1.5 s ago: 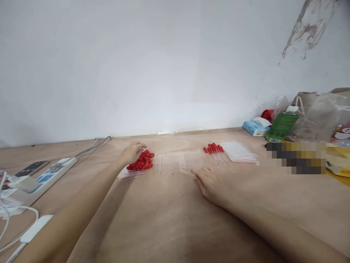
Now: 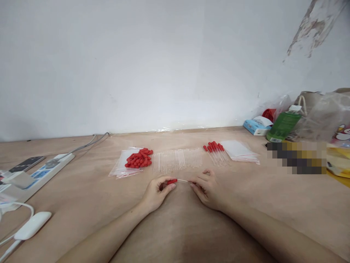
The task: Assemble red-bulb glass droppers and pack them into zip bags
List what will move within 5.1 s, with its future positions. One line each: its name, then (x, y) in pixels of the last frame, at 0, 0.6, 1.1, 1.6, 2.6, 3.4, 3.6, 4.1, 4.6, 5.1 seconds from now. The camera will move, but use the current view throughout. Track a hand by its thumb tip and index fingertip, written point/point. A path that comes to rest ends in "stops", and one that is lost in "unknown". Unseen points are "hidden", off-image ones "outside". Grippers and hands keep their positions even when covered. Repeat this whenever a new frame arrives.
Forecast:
clear glass dropper tube: (184, 181) (184, 189) (184, 189) (198, 172) hidden hidden hidden hidden hidden hidden
red rubber bulb: (172, 181) (174, 189) (173, 189) (190, 165) hidden hidden hidden hidden hidden hidden
clear glass dropper tube: hidden hidden hidden hidden hidden (193, 172) (193, 171) (192, 174) (193, 175) (185, 182)
red rubber bulb: hidden hidden hidden hidden hidden hidden hidden (140, 147) (160, 168) (174, 181)
left hand: (175, 185)/(176, 181) (177, 190)/(180, 191) (178, 192)/(180, 191) (176, 193)/(179, 179) (176, 193)/(180, 188) (146, 150)/(148, 151) (143, 148)/(147, 149) (142, 150)/(145, 150) (160, 168)/(160, 164) (177, 184)/(177, 180)
right hand: (194, 184)/(188, 183) (192, 190)/(187, 191) (190, 189)/(187, 193) (203, 173)/(203, 177) (204, 156)/(204, 156) (202, 179)/(195, 174) (201, 179)/(194, 175) (200, 179)/(194, 177) (201, 179)/(197, 179) (193, 186)/(190, 185)

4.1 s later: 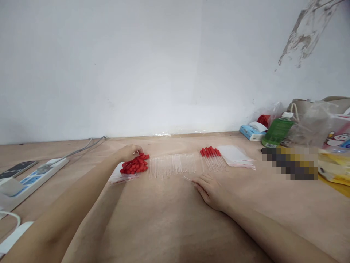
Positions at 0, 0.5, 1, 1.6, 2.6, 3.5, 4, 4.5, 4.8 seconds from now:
clear glass dropper tube: (189, 180) (190, 182) (182, 189) (182, 196) (205, 157) hidden hidden hidden hidden
red rubber bulb: (137, 153) (156, 176) (168, 190) (170, 200) (199, 152) (195, 155) stops
clear glass dropper tube: hidden hidden hidden hidden hidden hidden hidden (202, 156) (195, 157)
left hand: (139, 155)/(142, 155) (157, 174)/(157, 170) (173, 191)/(173, 186) (175, 198)/(179, 197) (172, 196)/(174, 194) (172, 196)/(175, 194) (172, 196)/(175, 194) (172, 197)/(175, 194) (167, 190)/(168, 191)
right hand: (197, 185)/(191, 183) (198, 186)/(194, 186) (190, 193)/(187, 192) (192, 197)/(188, 199) (206, 156)/(208, 163) (201, 160)/(204, 164) unknown

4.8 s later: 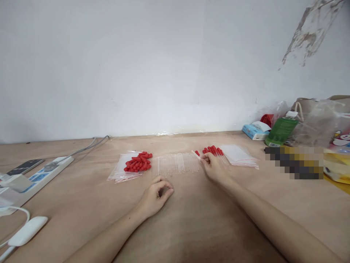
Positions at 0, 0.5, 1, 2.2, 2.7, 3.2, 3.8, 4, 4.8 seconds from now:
clear glass dropper tube: (197, 156) (196, 171) (197, 172) (180, 185) (181, 190) (182, 193) (208, 156) hidden hidden
red rubber bulb: hidden hidden (144, 152) (169, 187) (173, 192) (174, 194) (203, 150) hidden hidden
left hand: (170, 188)/(171, 189) (148, 155)/(149, 156) (145, 150)/(145, 150) (173, 189)/(174, 188) (175, 193)/(178, 194) (176, 196)/(180, 195) (171, 191)/(175, 187) stops
right hand: (204, 159)/(201, 159) (205, 176)/(200, 175) (205, 176)/(201, 177) (188, 187)/(184, 187) (191, 189)/(185, 192) (188, 192)/(188, 196) (208, 157)/(210, 163) (206, 157)/(211, 164) (200, 160)/(200, 162)

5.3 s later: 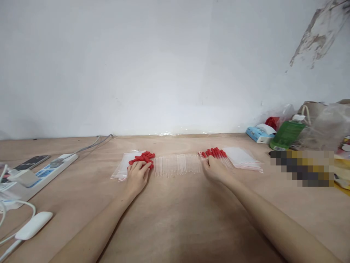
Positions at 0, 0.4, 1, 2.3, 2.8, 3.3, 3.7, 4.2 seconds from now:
clear glass dropper tube: (201, 158) (197, 172) (191, 182) (186, 195) (188, 191) (209, 158) hidden hidden
red rubber bulb: hidden (146, 164) (172, 184) (176, 196) (177, 188) (205, 151) hidden hidden
left hand: (149, 168)/(151, 164) (146, 166)/(149, 163) (174, 187)/(171, 186) (180, 198)/(181, 200) (174, 190)/(177, 181) (173, 189)/(175, 183) (173, 190)/(175, 187) (173, 189)/(175, 187)
right hand: (205, 162)/(205, 167) (206, 179)/(200, 175) (200, 187)/(198, 188) (194, 193)/(193, 199) (195, 192)/(195, 196) (210, 158)/(212, 164) (206, 160)/(214, 167) (201, 162)/(202, 164)

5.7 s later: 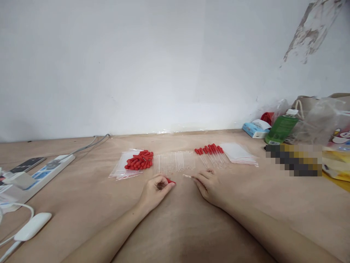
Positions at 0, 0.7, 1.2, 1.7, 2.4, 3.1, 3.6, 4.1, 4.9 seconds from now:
clear glass dropper tube: (188, 177) (183, 181) (182, 185) (182, 187) (207, 155) hidden hidden hidden hidden
red rubber bulb: (170, 181) (172, 182) (174, 187) (174, 189) (201, 148) hidden hidden hidden hidden
clear glass dropper tube: hidden hidden hidden hidden hidden hidden hidden (193, 159) (181, 180)
red rubber bulb: hidden hidden hidden hidden hidden hidden hidden (137, 158) (172, 180)
left hand: (171, 183)/(167, 188) (174, 184)/(177, 180) (176, 187)/(177, 189) (177, 190)/(178, 189) (172, 186)/(173, 175) (173, 187)/(175, 184) (145, 163)/(144, 160) (139, 163)/(141, 162) (172, 182)/(174, 182)
right hand: (197, 179)/(191, 178) (192, 184)/(186, 184) (195, 184)/(185, 186) (193, 187)/(183, 188) (208, 156)/(209, 162) (196, 157)/(199, 161) (195, 158)/(197, 161) (195, 162)/(197, 165) (192, 180)/(186, 180)

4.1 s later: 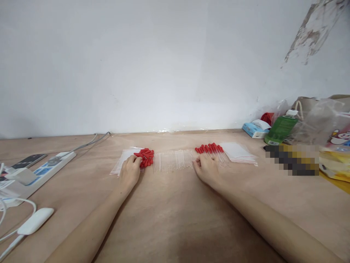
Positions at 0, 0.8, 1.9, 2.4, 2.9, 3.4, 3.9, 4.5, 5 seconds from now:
clear glass dropper tube: (193, 157) (182, 178) (182, 183) (181, 185) (212, 150) (209, 153) hidden hidden hidden
red rubber bulb: (137, 156) (172, 178) (174, 184) (174, 185) (206, 144) (205, 146) hidden hidden hidden
clear glass dropper tube: hidden hidden hidden hidden hidden hidden hidden (191, 152) (189, 170)
left hand: (140, 161)/(142, 160) (173, 180)/(174, 180) (177, 186)/(178, 185) (177, 187)/(178, 186) (172, 184)/(176, 181) (173, 184)/(177, 180) (173, 182)/(176, 177) (151, 164)/(156, 162) (148, 163)/(153, 160)
right hand: (195, 160)/(197, 163) (192, 178)/(186, 178) (190, 182)/(183, 183) (186, 184)/(186, 188) (211, 151)/(213, 156) (204, 152)/(207, 156) (196, 159)/(198, 162) (196, 157)/(197, 159) (197, 173)/(193, 171)

